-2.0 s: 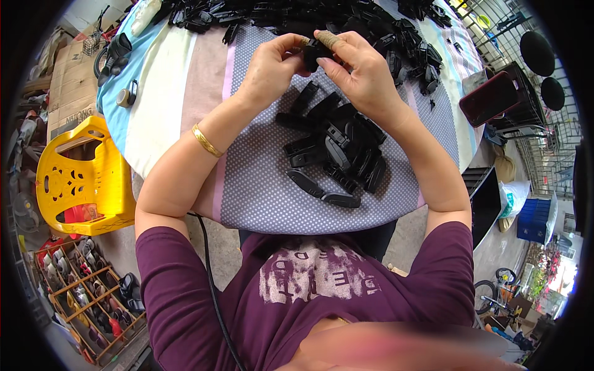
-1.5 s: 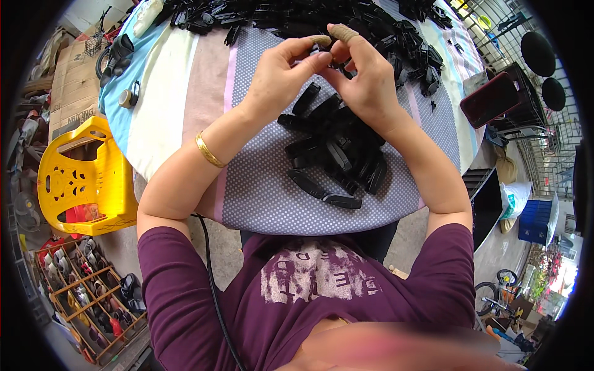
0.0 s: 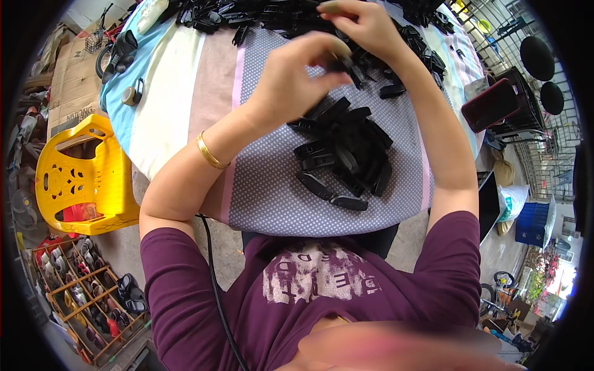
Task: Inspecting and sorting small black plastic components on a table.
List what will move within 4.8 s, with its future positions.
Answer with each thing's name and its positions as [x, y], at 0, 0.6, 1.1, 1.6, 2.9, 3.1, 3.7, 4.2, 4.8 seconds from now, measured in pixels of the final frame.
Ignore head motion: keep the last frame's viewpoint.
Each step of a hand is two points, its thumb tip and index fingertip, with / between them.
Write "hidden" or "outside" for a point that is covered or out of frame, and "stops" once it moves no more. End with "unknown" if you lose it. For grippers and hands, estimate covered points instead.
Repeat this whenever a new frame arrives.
black plastic clip: [338, 65] [353, 116] [353, 116] [353, 116] [353, 116] [353, 116] [353, 116] [353, 116] hidden
black plastic clip: hidden [242, 26] [323, 45] [325, 49] hidden hidden hidden hidden hidden
black plastic clip: hidden hidden hidden hidden [309, 46] [310, 40] [325, 51] [330, 54] [361, 116]
left hand: [346, 83]/[345, 54] [246, 27]/[235, 17] [321, 53]/[322, 33] [322, 50]/[325, 36] [312, 52]/[309, 36] [310, 45]/[312, 31] [318, 57]/[328, 39] [326, 49]/[331, 36] [344, 99]/[351, 74]
right hand: [334, 22]/[321, 8] [290, 23]/[292, 18] [345, 49]/[332, 40] [337, 53]/[331, 43] [348, 12]/[354, 7] [348, 31]/[347, 15] [334, 64]/[335, 43] [325, 73]/[321, 65] [350, 10]/outside

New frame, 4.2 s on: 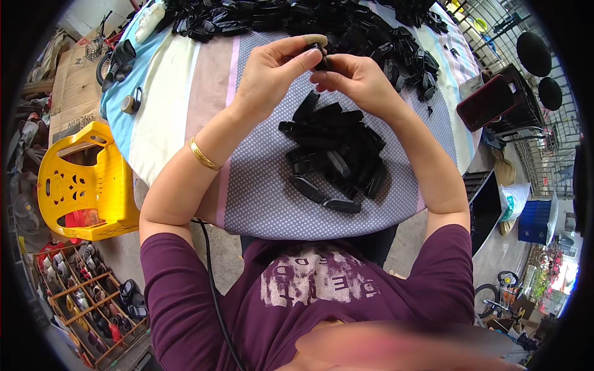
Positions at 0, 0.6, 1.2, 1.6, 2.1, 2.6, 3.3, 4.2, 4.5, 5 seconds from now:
black plastic clip: [319, 58] [352, 119] stops
black plastic clip: hidden hidden [306, 44] [317, 38] [327, 46] [310, 53] [319, 111] hidden hidden hidden
black plastic clip: hidden hidden hidden hidden hidden hidden hidden [307, 55] [316, 56] [320, 58]
left hand: [314, 54]/[320, 40] [334, 102]/[342, 77] [301, 41]/[305, 33] [311, 52]/[316, 32] [311, 50]/[311, 30] [296, 43]/[303, 28] [333, 96]/[336, 66] [306, 53]/[307, 46] [311, 53]/[315, 42] [300, 56]/[315, 42]
right hand: [316, 77]/[312, 69] [340, 13]/outside [339, 6]/[332, 3] [328, 50]/[321, 36] [340, 59]/[346, 47] [321, 75]/[318, 52] [352, 12]/[348, 12] [364, 30]/[355, 14] [347, 43]/[338, 33] [334, 53]/[325, 50]

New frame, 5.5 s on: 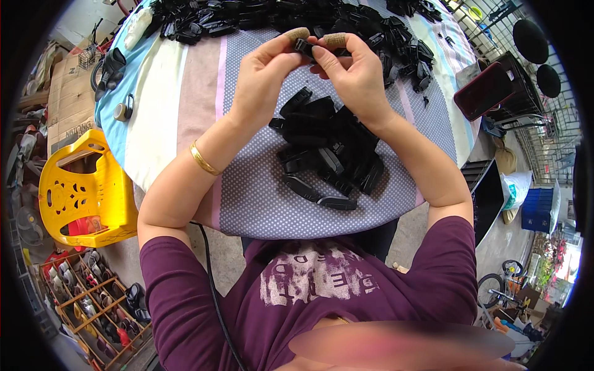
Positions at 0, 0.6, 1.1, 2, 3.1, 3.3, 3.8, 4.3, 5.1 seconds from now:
black plastic clip: [304, 48] [314, 61] hidden hidden hidden hidden hidden hidden hidden
black plastic clip: hidden hidden hidden hidden [325, 46] [332, 51] [324, 56] [328, 55] [332, 57]
left hand: [297, 53]/[308, 36] [301, 53]/[311, 40] [312, 89]/[306, 67] [281, 22]/[292, 6] [316, 45]/[327, 37] [323, 47]/[334, 37] [309, 50]/[323, 35] [311, 48]/[327, 35] [326, 50]/[338, 37]
right hand: [315, 50]/[316, 44] [306, 75]/[306, 62] [308, 50]/[301, 19] [317, 26]/[313, 6] [380, 37]/[365, 27] [370, 30]/[357, 25] [338, 50]/[327, 49] [336, 49]/[328, 47] [322, 75]/[319, 63]

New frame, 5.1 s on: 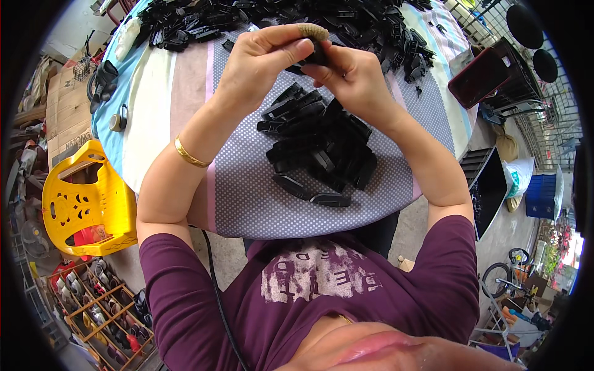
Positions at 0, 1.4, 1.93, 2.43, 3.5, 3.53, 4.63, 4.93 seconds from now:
black plastic clip: hidden [296, 49] [307, 36] [314, 48] [329, 101] [329, 101] hidden hidden
left hand: [306, 45]/[318, 32] [316, 70]/[310, 49] [298, 41]/[300, 22] [302, 41]/[312, 27] [339, 105]/[342, 82] [340, 95]/[342, 77] [293, 34]/[303, 23] [291, 34]/[296, 18]
right hand: [306, 71]/[303, 60] [329, 34]/[323, 25] [317, 48]/[316, 33] [308, 68]/[303, 65] [313, 6]/outside [316, 4]/outside [323, 48]/[311, 26] [317, 52]/[311, 27]

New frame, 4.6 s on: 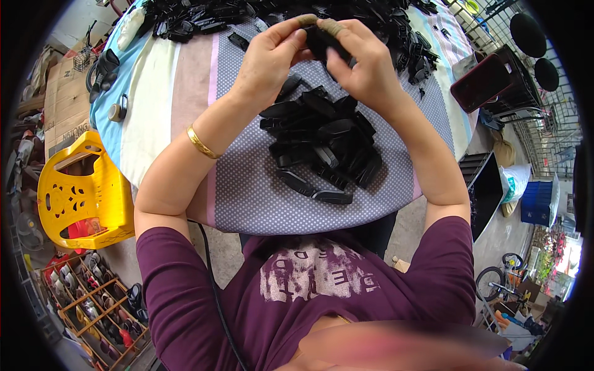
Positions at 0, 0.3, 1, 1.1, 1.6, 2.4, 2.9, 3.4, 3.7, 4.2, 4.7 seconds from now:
black plastic clip: [320, 41] [315, 38] [315, 32] [315, 34] [319, 41] [327, 88] hidden hidden hidden hidden hidden
black plastic clip: hidden hidden hidden hidden hidden hidden hidden hidden [301, 35] [316, 39] [323, 43]
left hand: [302, 31]/[313, 20] [301, 30]/[306, 15] [299, 30]/[305, 12] [301, 30]/[307, 14] [310, 35]/[320, 16] [336, 87]/[339, 75] [285, 57]/[286, 52] [298, 59]/[297, 46] [308, 45]/[307, 34] [310, 47]/[311, 30] [316, 54]/[316, 34]
right hand: [332, 46]/[322, 23] [326, 50]/[321, 24] [324, 45]/[326, 22] [322, 47]/[324, 24] [315, 62]/[309, 52] [305, 40]/[306, 22] outside outside outside [337, 35]/[329, 11] [332, 39]/[328, 28]

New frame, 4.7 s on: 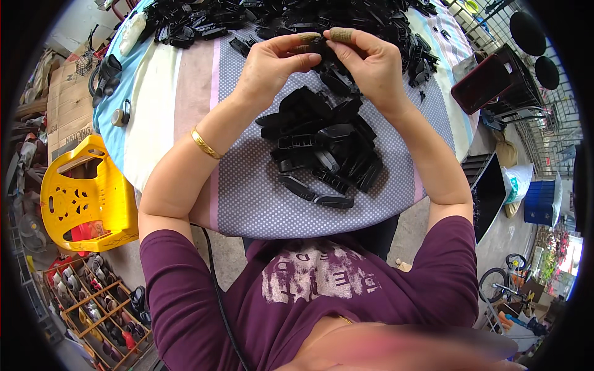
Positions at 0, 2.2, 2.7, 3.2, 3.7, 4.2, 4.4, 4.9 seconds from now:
black plastic clip: hidden hidden hidden hidden [283, 48] [320, 56] [325, 57] [333, 64]
left hand: [316, 60]/[316, 39] [84, 356]/[76, 360] unknown

